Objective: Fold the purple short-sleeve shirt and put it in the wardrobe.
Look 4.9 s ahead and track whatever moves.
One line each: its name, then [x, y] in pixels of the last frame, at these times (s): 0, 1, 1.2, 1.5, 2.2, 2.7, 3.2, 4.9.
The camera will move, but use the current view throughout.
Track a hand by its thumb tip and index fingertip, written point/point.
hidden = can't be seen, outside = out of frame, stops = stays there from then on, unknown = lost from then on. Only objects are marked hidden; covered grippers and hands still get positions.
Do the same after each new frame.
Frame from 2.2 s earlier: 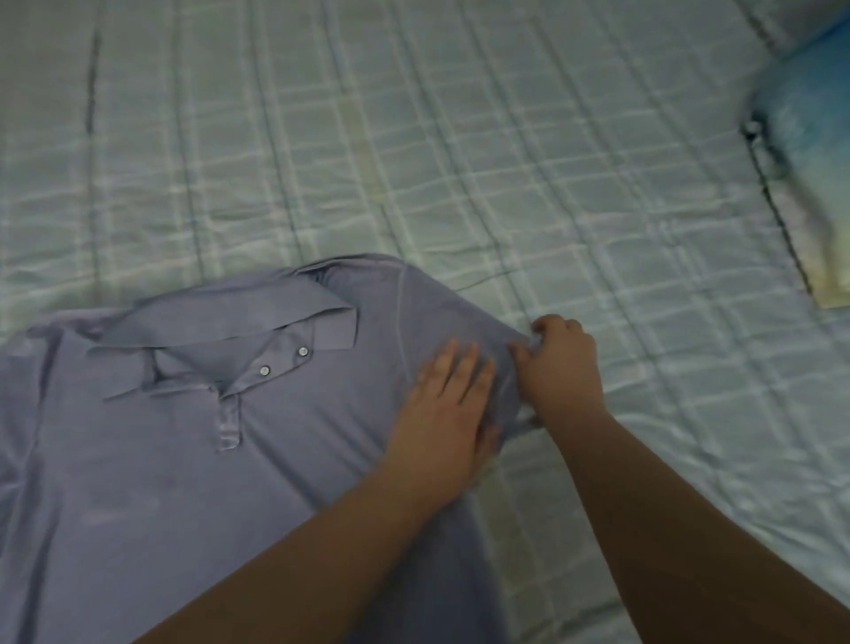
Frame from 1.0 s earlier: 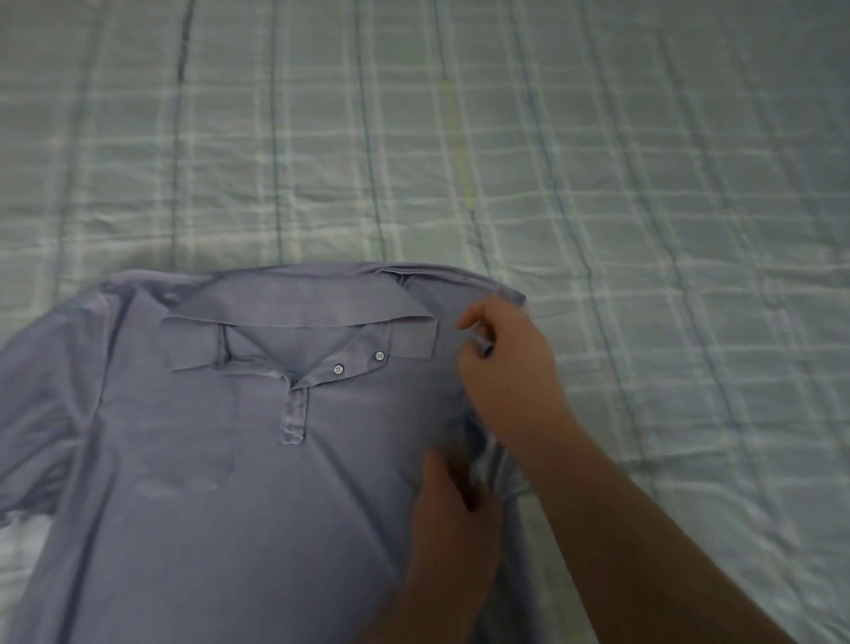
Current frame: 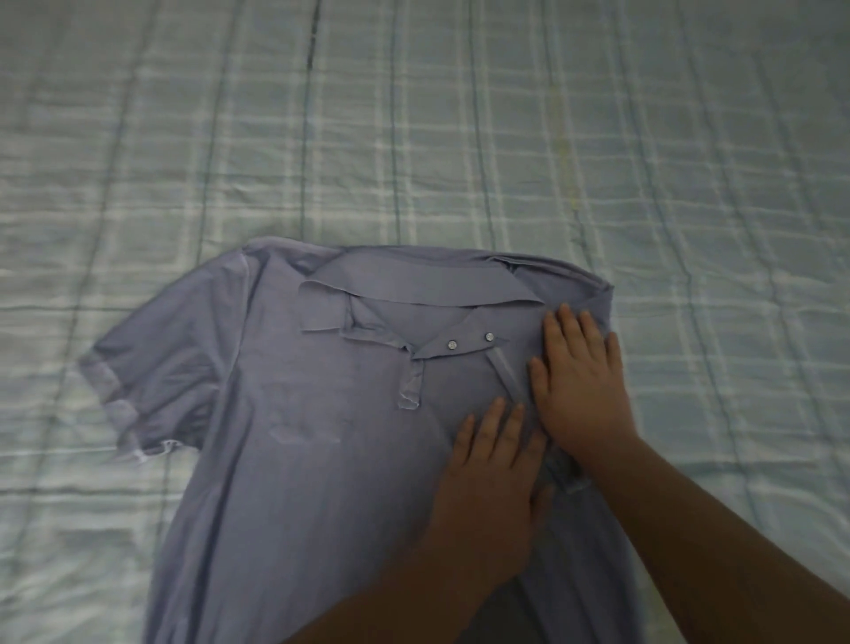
purple short-sleeve polo shirt: [392, 478] [316, 462] [335, 461] [327, 474] [398, 463] [378, 457] [412, 506] outside
left hand: [545, 484]/[536, 429] [104, 349]/[85, 350] [91, 363]/[69, 355] [171, 302]/[169, 284] [273, 336]/[268, 284] [311, 344]/[308, 292] [347, 389]/[339, 339] outside
right hand: [537, 360]/[552, 320] [122, 463]/[118, 446] [129, 463]/[123, 449] [182, 445]/[163, 446] [232, 495]/[249, 430] [399, 391]/[415, 344] [496, 395]/[512, 352] outside

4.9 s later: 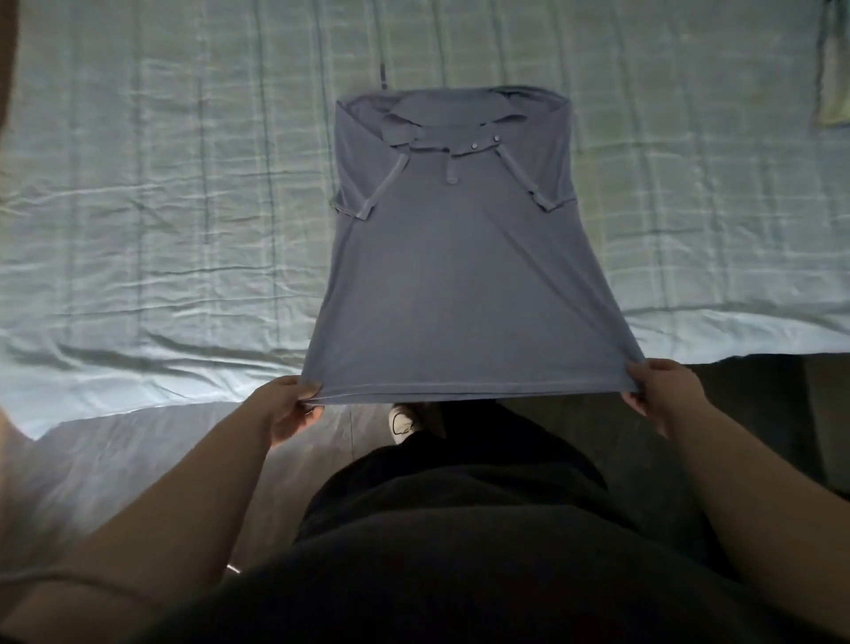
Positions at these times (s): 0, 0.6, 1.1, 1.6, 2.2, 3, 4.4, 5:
purple short-sleeve polo shirt: [462, 252] [461, 171] [454, 149] [452, 146] [451, 159] [450, 159] [484, 140] [392, 135]
left hand: [319, 391]/[317, 389] [307, 220]/[306, 212] [321, 96]/[322, 97] [335, 96]/[316, 86] [433, 124]/[432, 100] [368, 116]/[356, 96] [554, 73]/[545, 71] [345, 71]/[352, 57]
right hand: [626, 367]/[633, 367] [601, 185]/[599, 182] [561, 75]/[564, 85] [555, 56]/[572, 66] [457, 119]/[458, 95] [525, 105]/[534, 86] [533, 170]/[545, 163] [358, 175]/[364, 159]

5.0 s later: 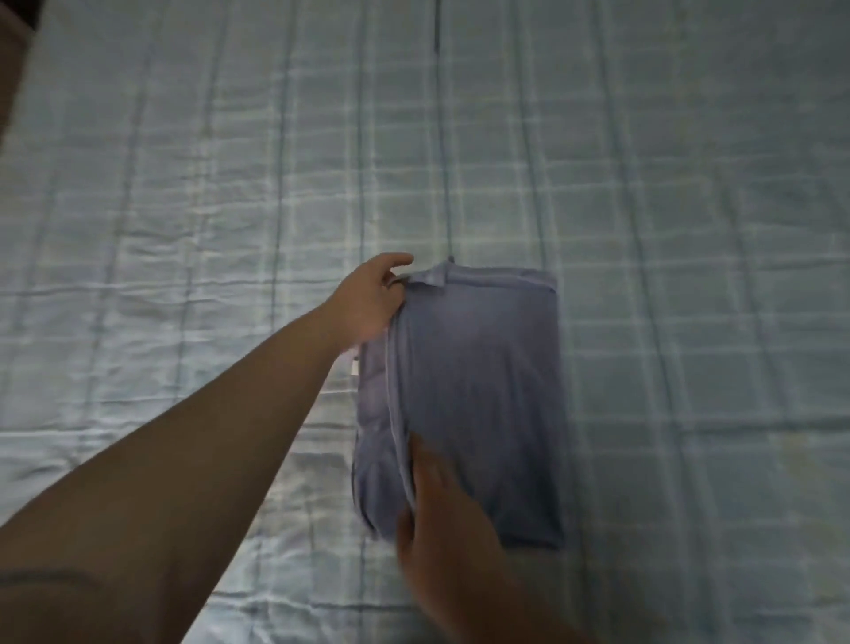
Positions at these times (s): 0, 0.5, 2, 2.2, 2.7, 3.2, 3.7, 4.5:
purple short-sleeve polo shirt: [467, 405] [455, 405] [455, 406] [455, 404] [457, 405] [463, 452] [481, 549] [466, 475]
left hand: [397, 286]/[409, 260] [379, 305]/[369, 277] [433, 429]/[422, 376] [402, 496]/[405, 446] [381, 514]/[369, 520] [379, 567]/[373, 550] outside [362, 441]/[370, 431]
right hand: [405, 512]/[417, 446] [343, 533]/[374, 455] [476, 406]/[483, 355] [481, 523]/[479, 469] [539, 516]/[562, 499] [584, 571]/[579, 569] outside [559, 409]/[559, 390]

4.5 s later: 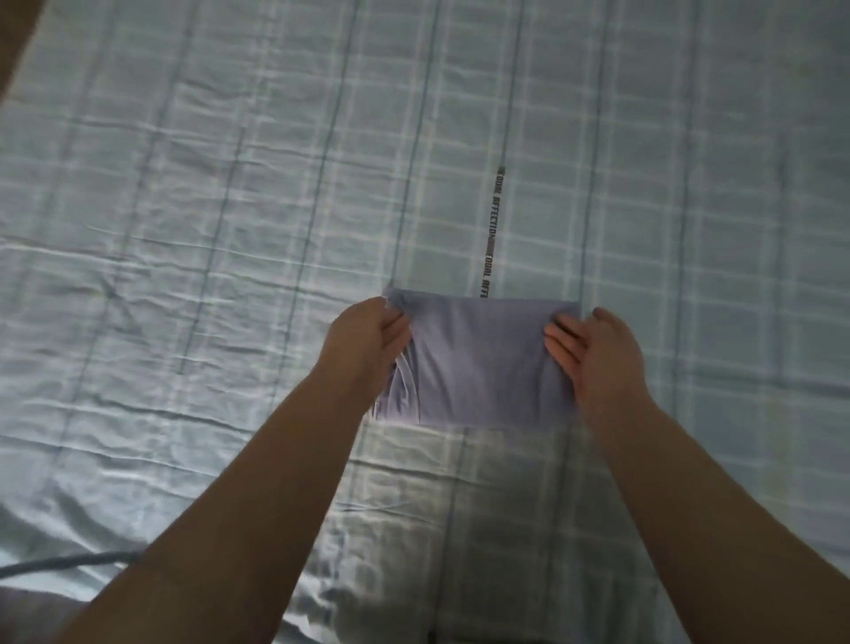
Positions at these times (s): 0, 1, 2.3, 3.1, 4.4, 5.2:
left hand: [391, 309]/[399, 303] [394, 343]/[362, 341] unknown
right hand: [577, 319]/[578, 307] [571, 350]/[579, 356] unknown

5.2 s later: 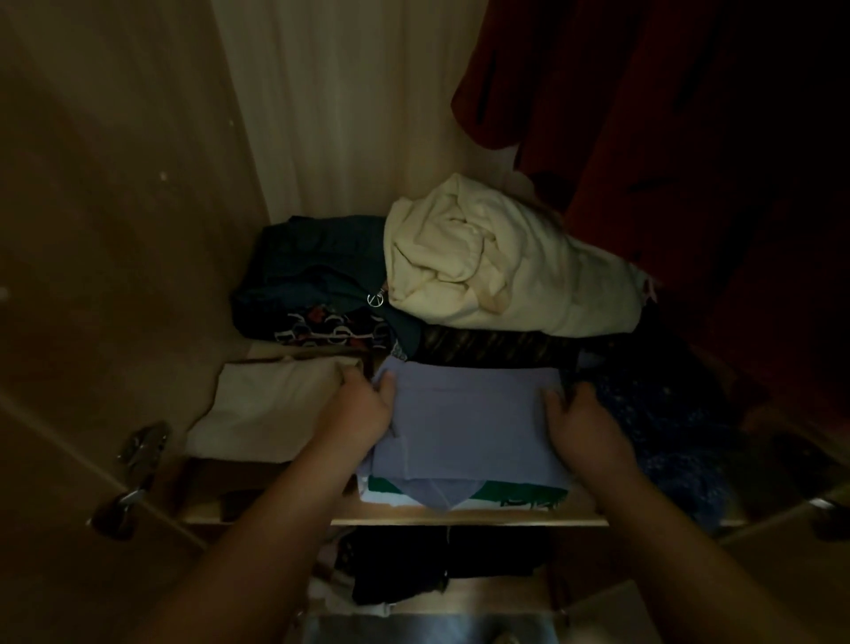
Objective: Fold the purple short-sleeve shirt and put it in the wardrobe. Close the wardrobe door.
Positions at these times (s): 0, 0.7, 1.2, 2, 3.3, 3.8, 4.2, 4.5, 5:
purple short-sleeve polo shirt: [467, 428] [467, 434] [442, 423] stops
light wooden wardrobe door: [790, 591] [790, 591] [790, 591] outside outside hidden hidden hidden hidden
light wooden wardrobe door: [60, 544] [60, 544] [60, 544] [60, 544] [60, 544] [60, 544] [60, 544] outside [126, 319]
left hand: [389, 369]/[364, 377] [472, 433]/[452, 388] outside/[645, 560] outside [463, 595]/[485, 519] outside outside unknown
right hand: [550, 387]/[566, 403] [495, 422]/[501, 391] outside/[779, 595] unknown

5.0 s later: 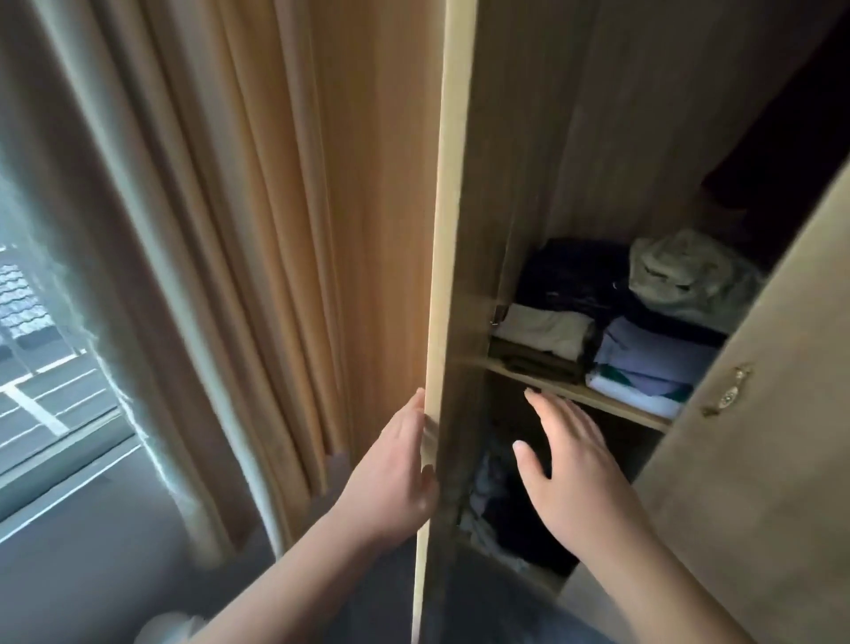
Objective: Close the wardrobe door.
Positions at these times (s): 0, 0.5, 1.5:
light wooden wardrobe door: [757, 425] [757, 425] outside
light wooden wardrobe door: [471, 266] [598, 260] [565, 237]
left hand: [435, 469]/[438, 398] [633, 445]/[674, 395] [676, 386]/[701, 339]
right hand: [518, 441]/[529, 388] [741, 423]/[778, 354] [734, 343]/[749, 296]

